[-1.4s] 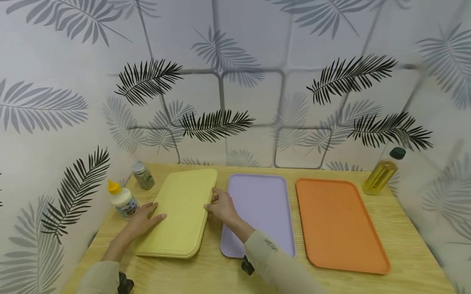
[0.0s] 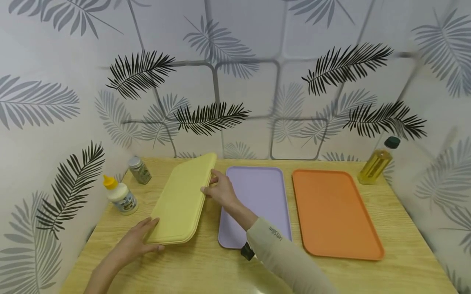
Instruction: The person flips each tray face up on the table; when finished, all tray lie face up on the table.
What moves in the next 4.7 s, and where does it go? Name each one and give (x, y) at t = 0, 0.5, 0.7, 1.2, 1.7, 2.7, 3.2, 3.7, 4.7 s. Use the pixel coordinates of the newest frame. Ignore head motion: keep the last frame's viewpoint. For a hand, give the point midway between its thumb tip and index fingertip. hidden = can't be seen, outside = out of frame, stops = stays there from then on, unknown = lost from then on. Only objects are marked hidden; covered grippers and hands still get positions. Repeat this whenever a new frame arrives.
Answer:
yellow plastic tray: (183, 198) (183, 195) (183, 195) (184, 191) (183, 195) (178, 196) (173, 194) (174, 195) (178, 196)
left hand: (169, 227) (172, 226) (172, 225) (173, 225) (179, 224) (165, 210) (150, 208) (142, 207) (141, 201)
right hand: (211, 177) (208, 172) (206, 170) (199, 162) (193, 158) (195, 160) (209, 194) (205, 201) (217, 199)

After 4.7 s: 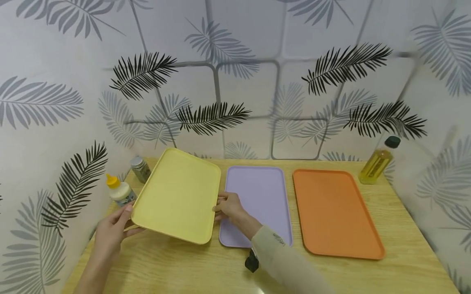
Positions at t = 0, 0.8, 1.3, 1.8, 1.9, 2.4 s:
yellow plastic tray: (179, 194) (180, 207) (181, 204) (181, 202) (181, 202) hidden
left hand: (143, 199) (158, 190) stops

